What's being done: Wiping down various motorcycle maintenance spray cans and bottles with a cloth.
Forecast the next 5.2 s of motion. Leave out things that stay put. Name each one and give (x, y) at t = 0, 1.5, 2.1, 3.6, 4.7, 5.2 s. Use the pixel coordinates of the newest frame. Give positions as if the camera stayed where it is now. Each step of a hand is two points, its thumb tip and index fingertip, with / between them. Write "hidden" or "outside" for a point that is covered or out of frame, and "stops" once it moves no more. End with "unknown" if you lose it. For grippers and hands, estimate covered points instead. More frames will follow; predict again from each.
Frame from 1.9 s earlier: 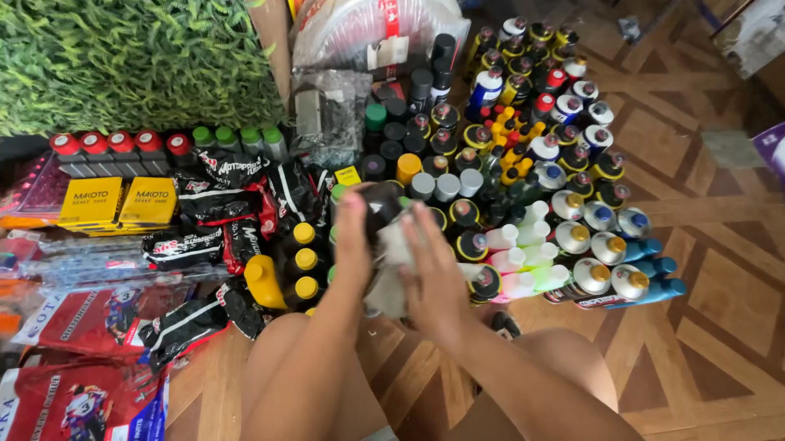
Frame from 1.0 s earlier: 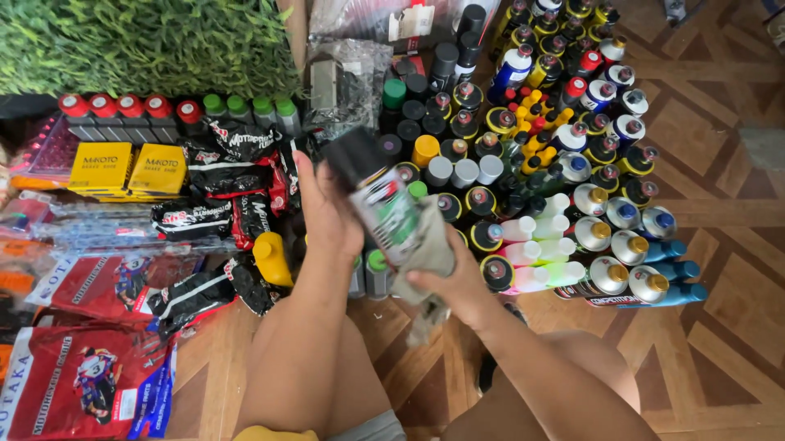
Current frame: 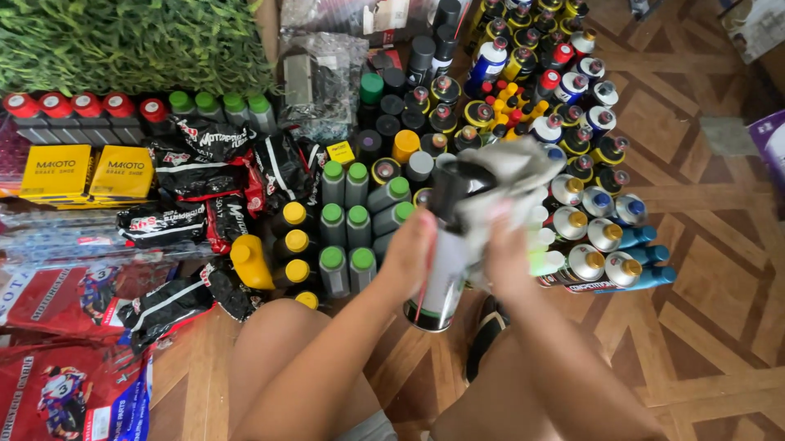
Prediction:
black-capped spray can with white and green label: (446, 249) (442, 247) (469, 252) (379, 212) (351, 205) (345, 206)
grey cloth: (505, 186) (480, 216) (511, 201) (438, 249) (399, 271) (414, 274)
left hand: (424, 218)/(436, 231) (459, 266)/(436, 217) (463, 273)/(450, 228) (322, 181)/(397, 175) (299, 196)/(356, 174) (297, 188)/(345, 163)
right hand: (500, 211)/(488, 215) (462, 229)/(481, 199) (481, 235)/(464, 221) (436, 256)/(439, 215) (416, 288)/(407, 265) (426, 294)/(422, 267)

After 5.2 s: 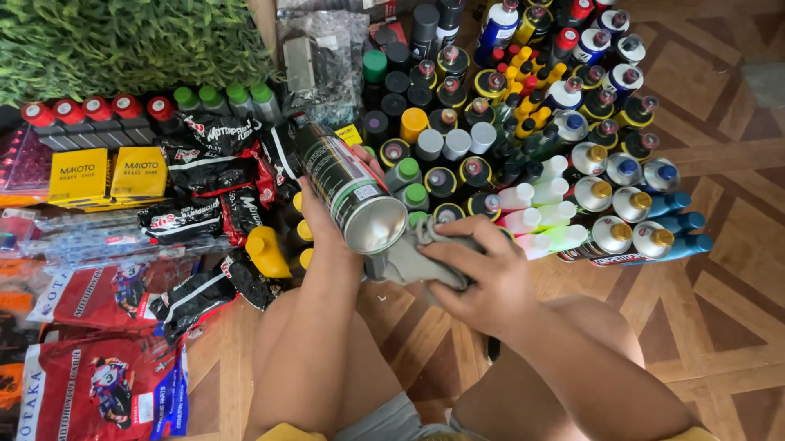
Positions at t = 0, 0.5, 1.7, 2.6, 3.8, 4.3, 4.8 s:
black-capped spray can with white and green label: (348, 189) (363, 185) (417, 191) (369, 173) (464, 263) (371, 192) (439, 202)
grey cloth: (417, 257) (409, 252) (427, 242) (408, 238) (496, 176) (432, 232) (468, 264)
left hand: (298, 172)/(344, 144) (310, 173)/(370, 151) (389, 207)/(399, 171) (338, 169)/(362, 156) (441, 216)/(459, 220) (315, 177)/(374, 161) (427, 248)/(408, 164)
right hand: (431, 277)/(425, 250) (418, 267)/(416, 244) (434, 271)/(420, 244) (396, 284)/(401, 238) (490, 206)/(496, 154) (417, 244)/(429, 207) (475, 194)/(450, 204)

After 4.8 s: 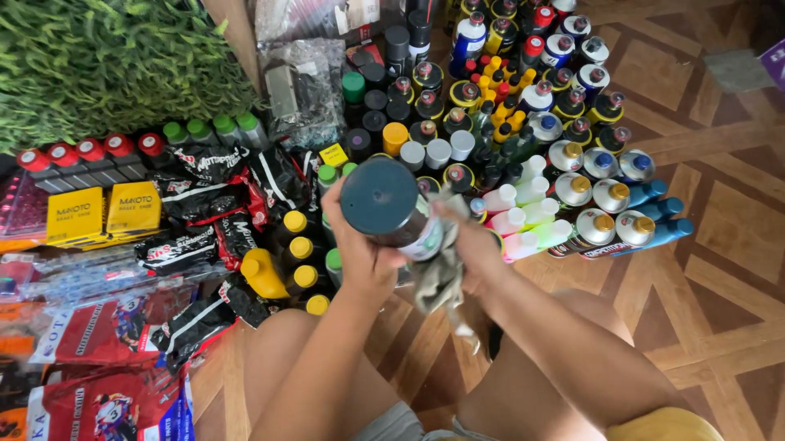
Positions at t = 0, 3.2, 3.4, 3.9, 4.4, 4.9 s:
grey cloth: (442, 272) (573, 266) (556, 254) (489, 217) (440, 253) (454, 191)
green-capped spray paint can: (353, 94) (345, 88) (333, 59) (383, 107) (380, 173) (426, 210)
left hand: (385, 259)/(366, 182) (350, 98)/(338, 65) (342, 68)/(312, 25) (352, 63)/outside (348, 162)/(373, 142) (408, 191)/(394, 153)
right hand: (440, 204)/(420, 217) (579, 302)/(597, 259) (548, 272)/(567, 227) (505, 216)/(508, 182) (422, 222)/(409, 193) (443, 177)/(446, 148)

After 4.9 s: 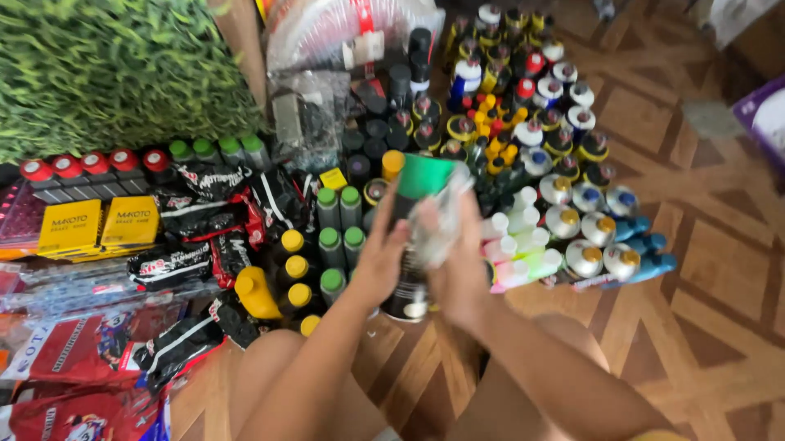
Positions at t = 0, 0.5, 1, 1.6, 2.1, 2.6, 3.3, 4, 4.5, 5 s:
grey cloth: (442, 223) (388, 266) (477, 201) (419, 237) (380, 268) (409, 287) (439, 233) (442, 255) (372, 286) (414, 287)
green-capped spray paint can: (415, 239) (352, 218) (418, 261) (409, 243) (370, 215) (349, 207) (410, 262) (401, 268) (363, 221) (358, 206)
left hand: (398, 221)/(385, 184) (319, 200)/(328, 168) (416, 245)/(412, 203) (366, 223)/(390, 184) (348, 203)/(350, 171) (304, 199)/(335, 172) (393, 230)/(404, 212) (387, 223)/(405, 229) (347, 201)/(361, 183) (296, 197)/(326, 171)
right hand: (431, 209)/(435, 182) (394, 283)/(384, 237) (467, 214)/(479, 171) (420, 255)/(404, 213) (394, 327)/(357, 281) (396, 299)/(400, 236) (429, 236)/(435, 183) (408, 239)/(418, 217) (380, 341)/(344, 285) (404, 283)/(399, 223)

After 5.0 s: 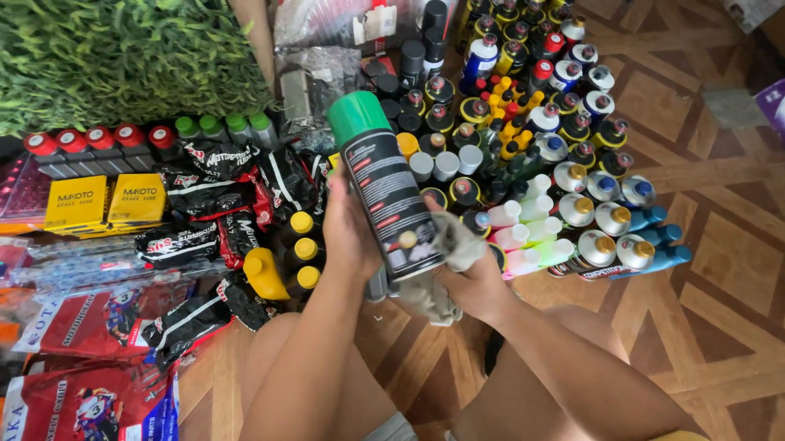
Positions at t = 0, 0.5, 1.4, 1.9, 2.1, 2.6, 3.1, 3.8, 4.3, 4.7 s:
grey cloth: (442, 272) (450, 224) (446, 280) (476, 215) (506, 186) (424, 259) (435, 278) (484, 232) (495, 237) (489, 252)
green-capped spray paint can: (386, 187) (433, 240) (393, 191) (448, 247) (457, 262) (387, 197) (357, 205) (434, 267) (452, 250) (451, 265)
left hand: (324, 176)/(355, 150) (415, 219)/(415, 177) (328, 181)/(353, 155) (456, 240)/(423, 179) (465, 243)/(451, 193) (343, 183)/(338, 148) (309, 183)/(298, 162) (463, 272)/(447, 189) (464, 287)/(460, 206) (466, 299)/(457, 210)
right hand: (430, 268)/(429, 207) (439, 250)/(421, 209) (460, 254)/(432, 209) (467, 228)/(476, 181) (519, 185)/(523, 145) (397, 296)/(413, 210) (431, 250)/(414, 230) (482, 223)/(463, 185) (491, 231)/(481, 173) (464, 247)/(460, 206)

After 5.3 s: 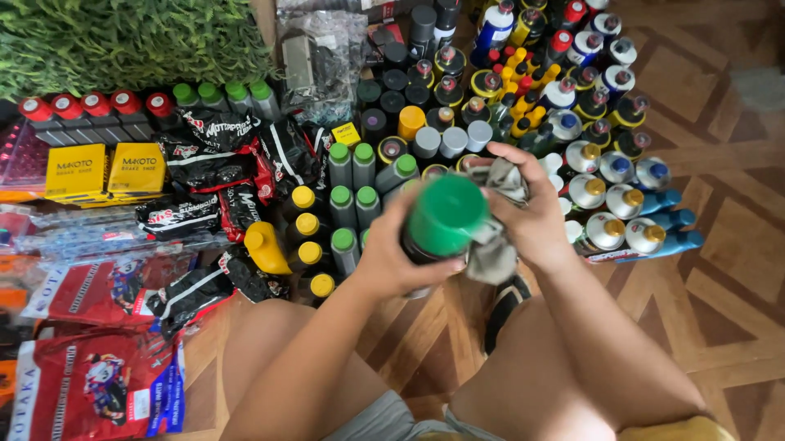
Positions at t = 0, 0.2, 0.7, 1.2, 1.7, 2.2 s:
grey cloth: (498, 220) (493, 200) (418, 305) (445, 233) (476, 239) (512, 222)
green-capped spray paint can: (437, 233) (446, 228) (361, 206) (371, 187) (399, 191) (430, 194)
left hand: (460, 273)/(434, 178) (469, 264)/(425, 176) (346, 210)/(323, 149) (366, 196)/(332, 164) (409, 214)/(356, 158) (427, 221)/(342, 142)
right hand: (481, 192)/(489, 149) (519, 199)/(511, 134) (440, 234)/(401, 235) (434, 234)/(473, 164) (461, 229)/(487, 163) (500, 200)/(516, 154)

